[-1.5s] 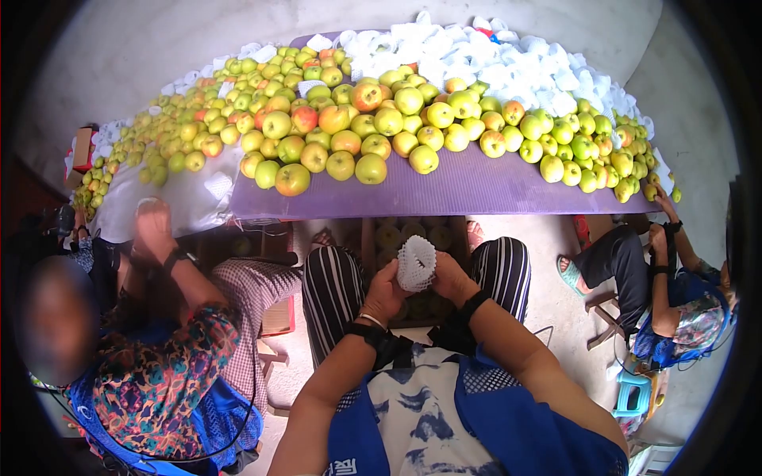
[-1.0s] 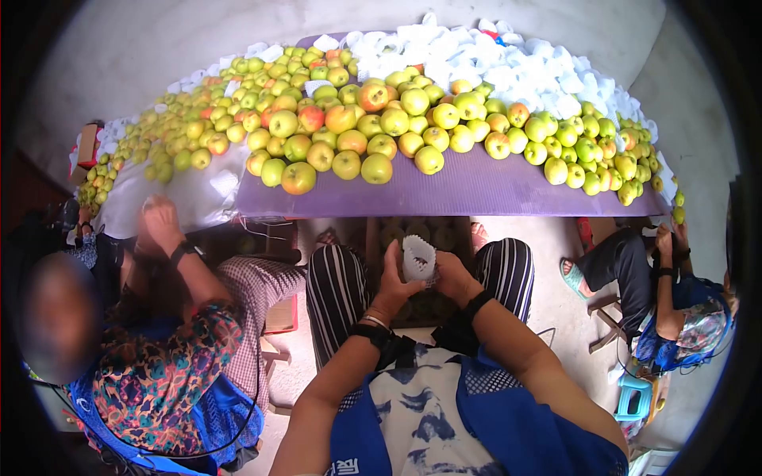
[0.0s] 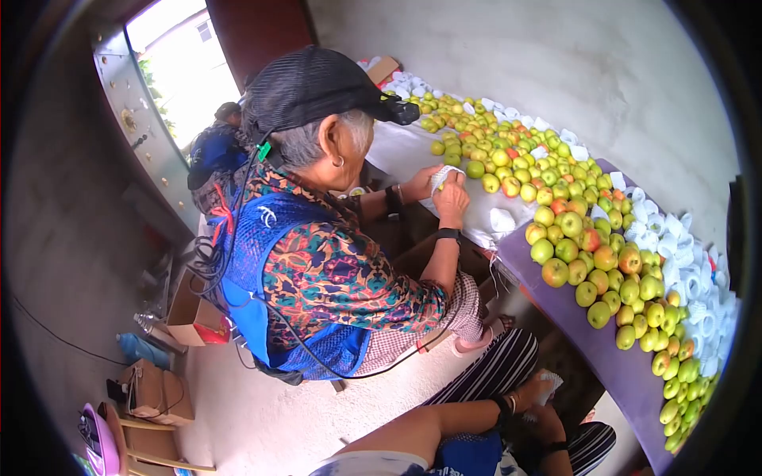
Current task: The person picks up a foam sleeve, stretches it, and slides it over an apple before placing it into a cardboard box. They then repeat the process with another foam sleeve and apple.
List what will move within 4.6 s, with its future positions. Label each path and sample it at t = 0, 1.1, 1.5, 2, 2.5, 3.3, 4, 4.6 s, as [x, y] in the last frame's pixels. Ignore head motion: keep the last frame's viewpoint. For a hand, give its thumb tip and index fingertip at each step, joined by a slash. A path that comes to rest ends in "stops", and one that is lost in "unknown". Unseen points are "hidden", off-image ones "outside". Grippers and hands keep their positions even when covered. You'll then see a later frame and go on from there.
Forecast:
white foam net sleeve: [547, 387] [540, 404] hidden hidden hidden hidden hidden hidden
left hand: [552, 381]/[555, 379] [562, 375]/[551, 392] [566, 394]/[549, 407] [568, 390]/[548, 403] [568, 391]/[549, 404] [559, 379]/[542, 394] [560, 383]/[542, 397] [555, 367]/[542, 387]
right hand: [527, 414]/[527, 403] [520, 409]/[526, 401] [520, 402]/[522, 397] [524, 400]/[526, 397] [523, 400]/[524, 401] [511, 394]/[514, 391] [516, 393]/[518, 390] [518, 389]/[521, 386]

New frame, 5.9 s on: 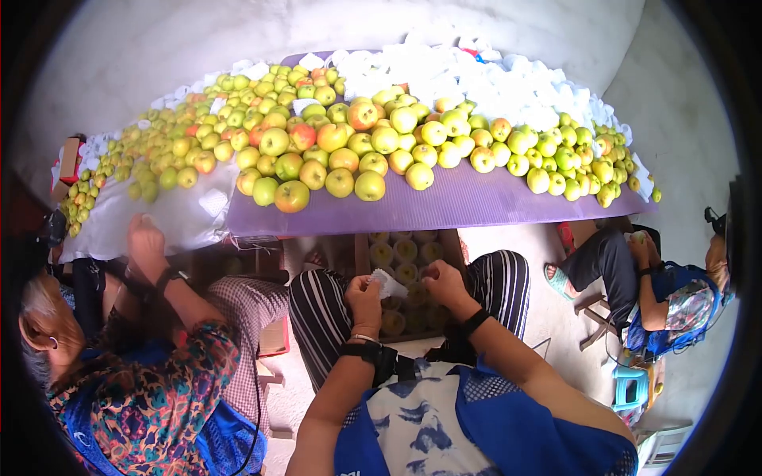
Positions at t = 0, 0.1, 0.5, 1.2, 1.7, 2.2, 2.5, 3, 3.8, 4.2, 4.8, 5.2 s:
white foam net sleeve: [388, 284] [388, 284] [387, 284] [386, 285] [385, 283] [387, 283] [385, 283] [391, 283] [403, 290] [407, 283] stops
yellow-green apple: [370, 186] [370, 186] [368, 187] [371, 203] [415, 258] [419, 268] [407, 287] [411, 286] [404, 289] [410, 283] [399, 286] [401, 284]
left hand: [377, 279]/[374, 278] [375, 278]/[372, 277] [373, 278]/[371, 278] [374, 277]/[372, 277] [379, 281]/[374, 282] [385, 281]/[379, 283] [387, 280]/[380, 283] [390, 284]/[386, 287] [389, 282]/[387, 281] [399, 286]/[397, 284] [400, 283]/[390, 277] [400, 282]/[391, 277]
right hand: [425, 280]/[430, 270] [420, 259]/[424, 250] [369, 187]/[364, 170] [361, 213]/[370, 192] [417, 264]/[402, 254] [428, 273]/[411, 265] [420, 285]/[401, 285] [428, 282]/[404, 280] [408, 297]/[405, 282] [410, 294]/[412, 275] [415, 287]/[415, 265] [419, 278]/[417, 278]

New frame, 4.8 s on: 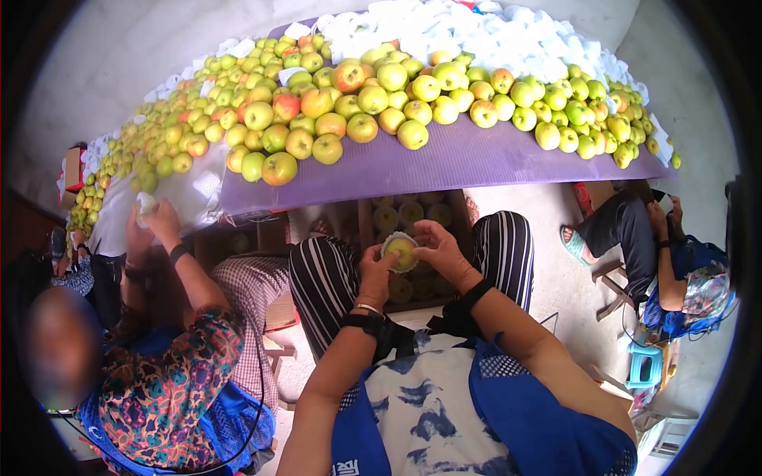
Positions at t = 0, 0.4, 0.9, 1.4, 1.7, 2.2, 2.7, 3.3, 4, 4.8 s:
right hand: [413, 255]/[413, 231] [419, 245]/[417, 245] [408, 262]/[411, 235] [407, 263]/[411, 236] [412, 254]/[411, 238] [416, 249]/[413, 243] [415, 248]/[412, 239] [433, 227]/[433, 223] [422, 241]/[428, 237] [419, 243]/[416, 232]

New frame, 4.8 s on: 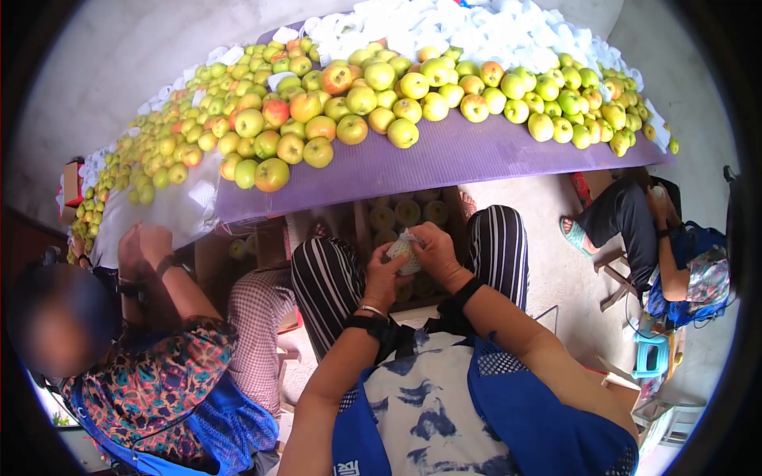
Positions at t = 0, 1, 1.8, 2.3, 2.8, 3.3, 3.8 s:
white foam net sleeve: [404, 253] [387, 242] [405, 256] [397, 252] [408, 252] [390, 257] [418, 235]
yellow-green apple: [401, 256] [388, 241] [408, 255] [399, 250] [408, 252] [390, 255] [423, 235]
left hand: [404, 255]/[396, 245] [369, 243]/[382, 230] [393, 250]/[399, 235] [372, 244]/[389, 233] [381, 242]/[405, 236] [366, 245]/[388, 235] [367, 244]/[389, 249]
right hand: [413, 242]/[410, 231] [406, 259]/[409, 249] [419, 232]/[413, 236] [416, 239]/[413, 238] [424, 226]/[417, 231] [415, 242]/[416, 235] [417, 251]/[419, 216]

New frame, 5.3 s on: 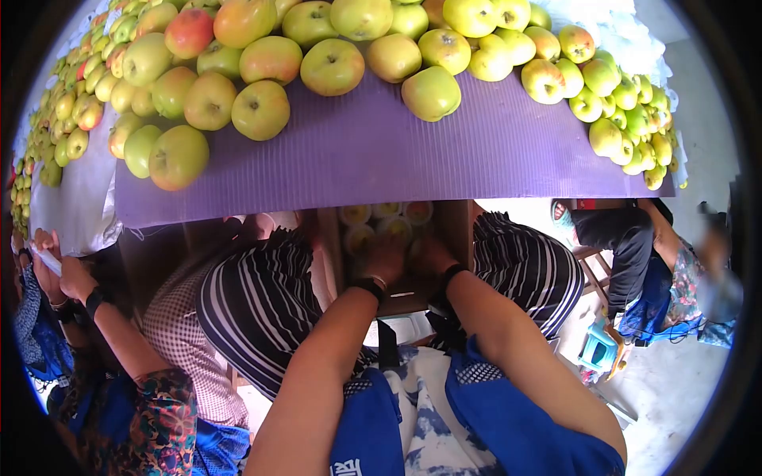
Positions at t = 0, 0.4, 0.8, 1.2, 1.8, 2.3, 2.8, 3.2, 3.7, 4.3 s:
left hand: [398, 253]/[400, 242] [391, 258]/[393, 244] [388, 257]/[394, 237] [386, 255]/[392, 238] [394, 257]/[398, 238] [394, 258]/[399, 239] [394, 257]/[398, 239] [397, 250]/[396, 244] [412, 292]/[399, 293] [384, 247]/[387, 245]
right hand: [416, 252]/[417, 250] [414, 251]/[418, 242] [413, 233]/[425, 218] [415, 229]/[421, 221] [412, 231]/[422, 220] [419, 225]/[425, 220] [413, 213]/[412, 206] [429, 189]/[421, 182] [426, 265]/[427, 256] [581, 60]/[580, 52]

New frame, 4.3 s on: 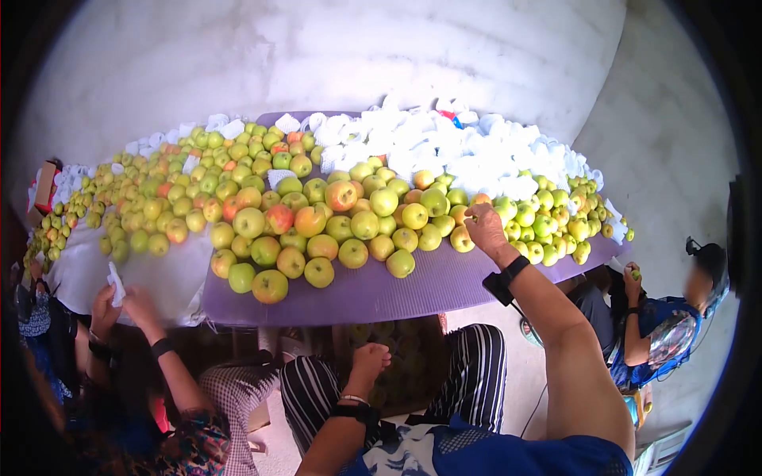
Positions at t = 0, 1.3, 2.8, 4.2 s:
white foam net sleeve: hidden [391, 331] [396, 375] [387, 380]
left hand: [385, 348]/[387, 350] [372, 339]/[383, 330] [400, 384]/[391, 367] [393, 368]/[394, 365]
right hand: [468, 220]/[468, 215] [414, 335]/[409, 326] [410, 366]/[400, 368] [383, 400]/[382, 394]

